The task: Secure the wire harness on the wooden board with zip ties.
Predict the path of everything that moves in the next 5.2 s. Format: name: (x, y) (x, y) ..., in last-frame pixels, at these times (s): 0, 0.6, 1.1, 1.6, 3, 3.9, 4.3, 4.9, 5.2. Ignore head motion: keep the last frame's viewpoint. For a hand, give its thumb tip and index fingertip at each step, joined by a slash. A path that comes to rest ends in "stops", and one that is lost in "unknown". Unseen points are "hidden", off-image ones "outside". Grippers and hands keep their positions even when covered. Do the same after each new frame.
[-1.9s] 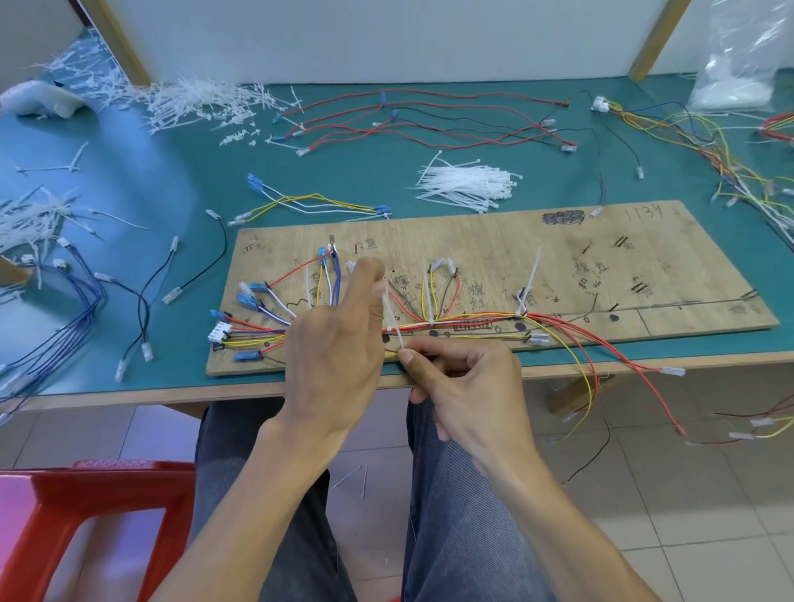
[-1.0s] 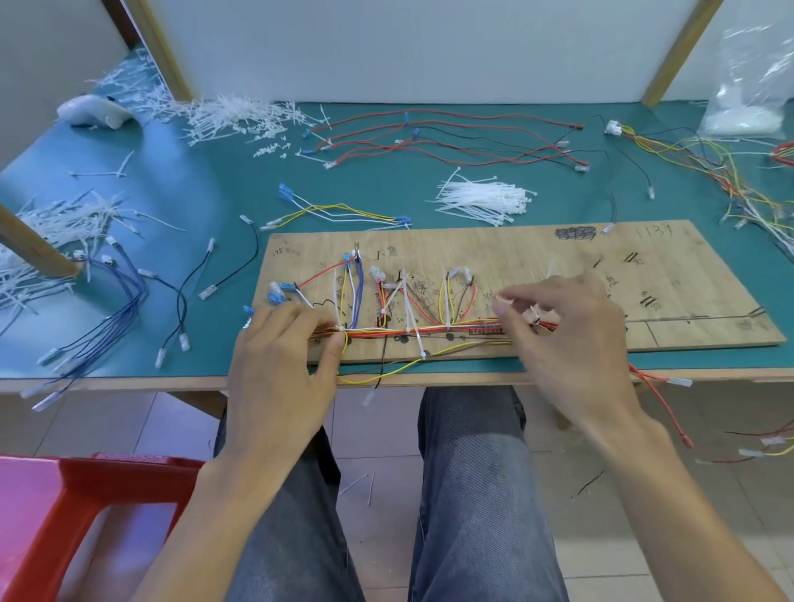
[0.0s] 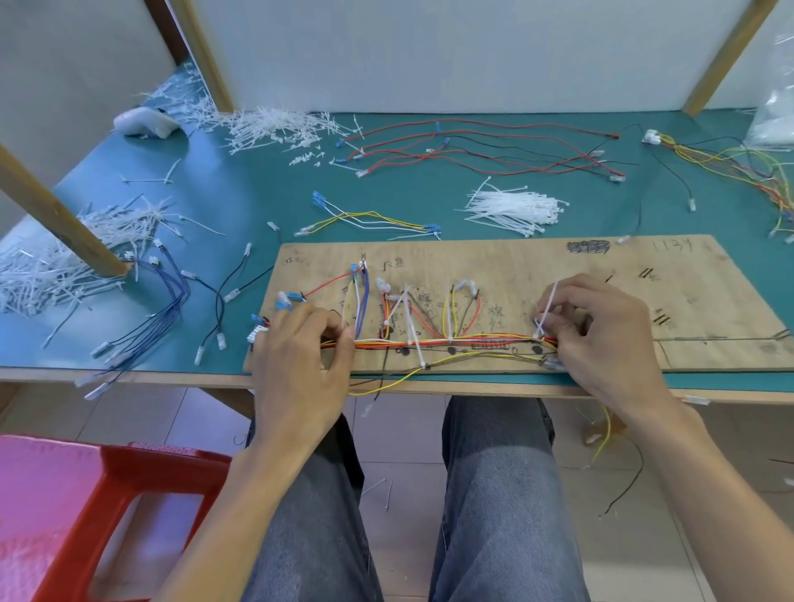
wooden board: (519, 304) (448, 306) stops
multicolored wire harness: (449, 343) (377, 344) stops
left hand: (349, 328)/(344, 341) (271, 326)/(265, 340) (321, 314)/(316, 287) (487, 348)/(482, 324) (488, 358)/(525, 326) (495, 358)/(515, 326) (494, 360)/(541, 321) (494, 348)/(532, 318) (492, 351)/(529, 321)
right hand: (549, 324)/(543, 327) (478, 325)/(471, 327) (504, 327)/(516, 315) (548, 385)/(561, 370) (609, 338)/(632, 353) (603, 296)/(620, 283) (576, 290)/(583, 271) (575, 267)/(581, 252) (566, 265)/(572, 255)

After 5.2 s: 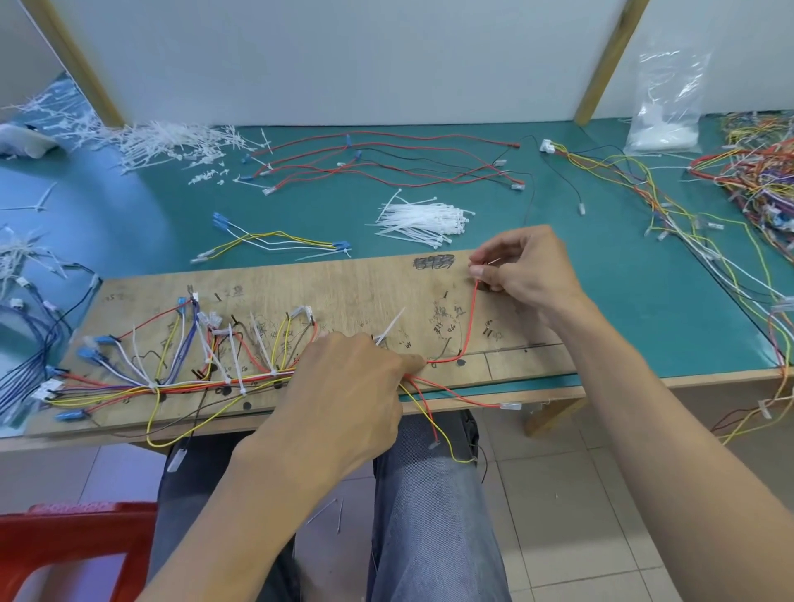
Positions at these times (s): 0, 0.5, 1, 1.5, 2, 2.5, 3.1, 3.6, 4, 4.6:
left hand: (393, 373)/(430, 338) (397, 368)/(434, 331) (394, 374)/(431, 336) (395, 377)/(432, 341) (402, 390)/(431, 339) (402, 394)/(429, 338) (407, 392)/(438, 335) (421, 378)/(432, 337) (413, 384)/(430, 339) (418, 390)/(440, 339)
right hand: (470, 275)/(474, 265) (477, 275)/(482, 261) (490, 275)/(502, 252) (494, 393)/(498, 397) (494, 339)/(501, 321) (486, 321)/(486, 315) (467, 404)/(471, 408) (428, 429)/(425, 429) (502, 385)/(509, 398) (483, 298)/(497, 291)

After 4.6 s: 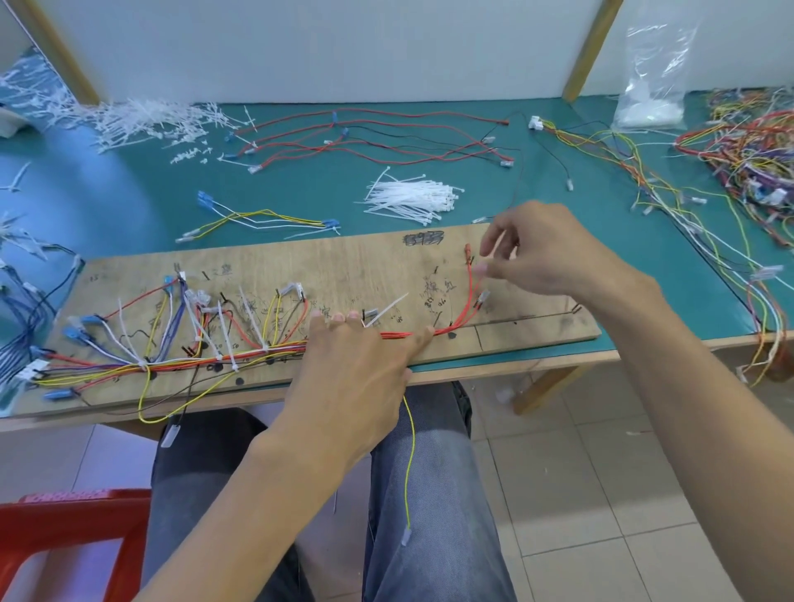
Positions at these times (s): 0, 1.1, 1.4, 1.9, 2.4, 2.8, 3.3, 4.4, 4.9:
left hand: (410, 362)/(431, 311) (401, 362)/(433, 306) (400, 362)/(418, 315) (408, 351)/(415, 304) (437, 377)/(446, 328) (432, 373)/(448, 332) (434, 378)/(448, 330) (424, 368)/(454, 320) (437, 371)/(447, 326)
right hand: (473, 271)/(486, 264) (456, 295)/(448, 304) (454, 384)/(416, 313) (495, 414)/(465, 369) (516, 396)/(492, 379) (573, 328)/(579, 315) (584, 303)/(580, 290) (392, 451)/(381, 473) (560, 343)/(563, 364)

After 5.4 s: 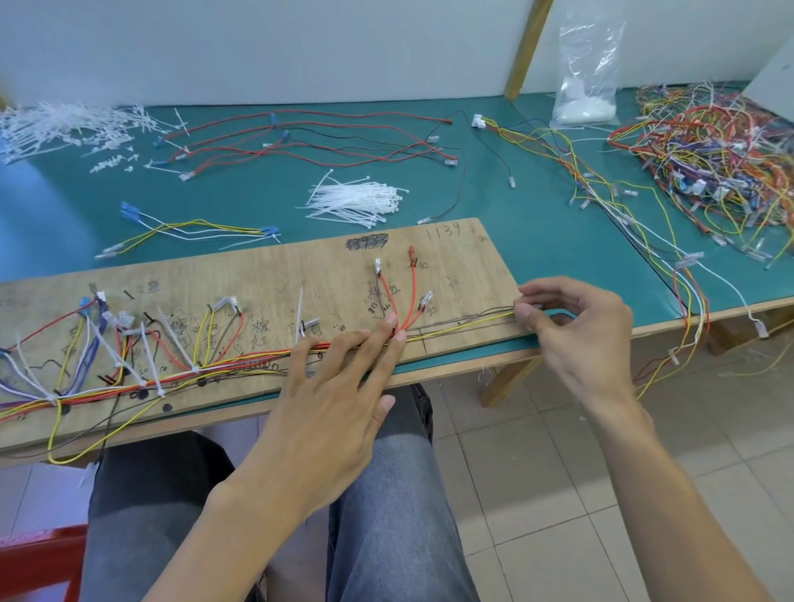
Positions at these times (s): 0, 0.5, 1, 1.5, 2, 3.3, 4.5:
left hand: (380, 395)/(386, 334) (386, 390)/(388, 332) (387, 391)/(389, 328) (386, 390)/(387, 330) (388, 386)/(392, 332) (393, 386)/(393, 330) (384, 374)/(405, 321)
right hand: (516, 306)/(520, 292) (521, 296)/(518, 283) (519, 299)/(519, 283) (527, 300)/(514, 291) (549, 307)/(521, 295) (531, 290)/(518, 292) (492, 251)/(461, 240)

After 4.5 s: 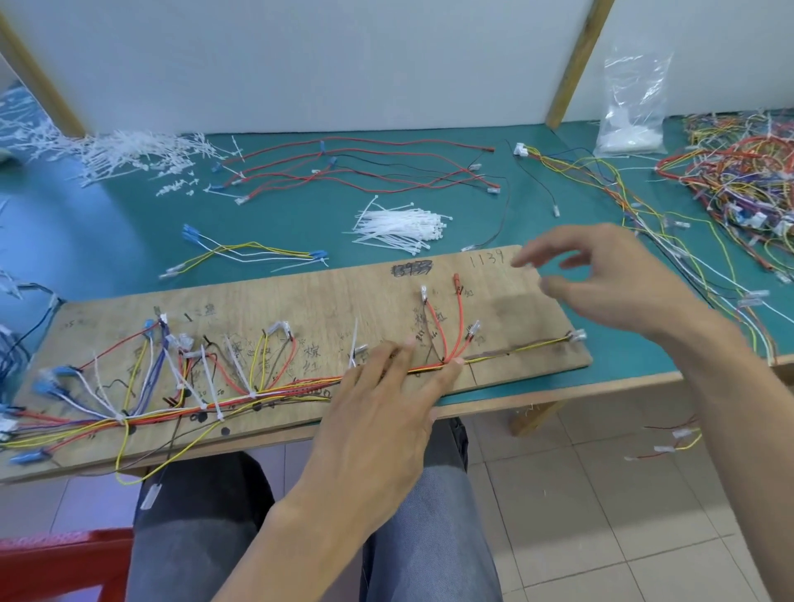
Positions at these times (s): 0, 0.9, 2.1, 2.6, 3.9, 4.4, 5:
white zip tie: hidden (423, 231) (434, 339) (453, 321) (440, 360) (439, 361) (441, 336)
left hand: (432, 405)/(454, 352) (418, 396)/(408, 352) (412, 364)/(412, 356) (426, 365)/(411, 357) (416, 387)/(425, 368) (440, 396)/(435, 378) (437, 344)/(433, 349)
right hand: (544, 284)/(512, 271) (422, 233)/(423, 235) (429, 355)/(425, 348) (445, 321)/(443, 326) (440, 342)/(440, 342) (440, 342)/(439, 345) (439, 343)/(437, 335)

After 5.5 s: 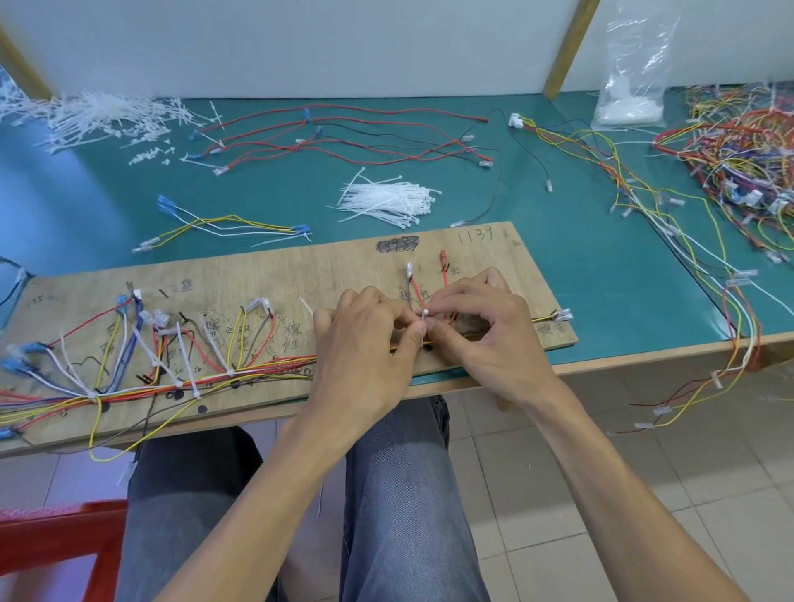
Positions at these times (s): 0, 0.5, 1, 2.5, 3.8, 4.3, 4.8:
white zip tie: (424, 317) (423, 318) (423, 316) (424, 316) (422, 320) (421, 317) (423, 344)
left hand: (421, 316)/(417, 324) (420, 314)/(418, 325) (423, 314)/(418, 328) (424, 300)/(421, 304) (440, 301)/(433, 292) (414, 302)/(421, 310) (436, 347)/(431, 316)
right hand: (424, 319)/(423, 315) (423, 321)/(423, 315) (429, 317)/(425, 316) (418, 333)/(415, 319) (423, 339)/(424, 337) stops

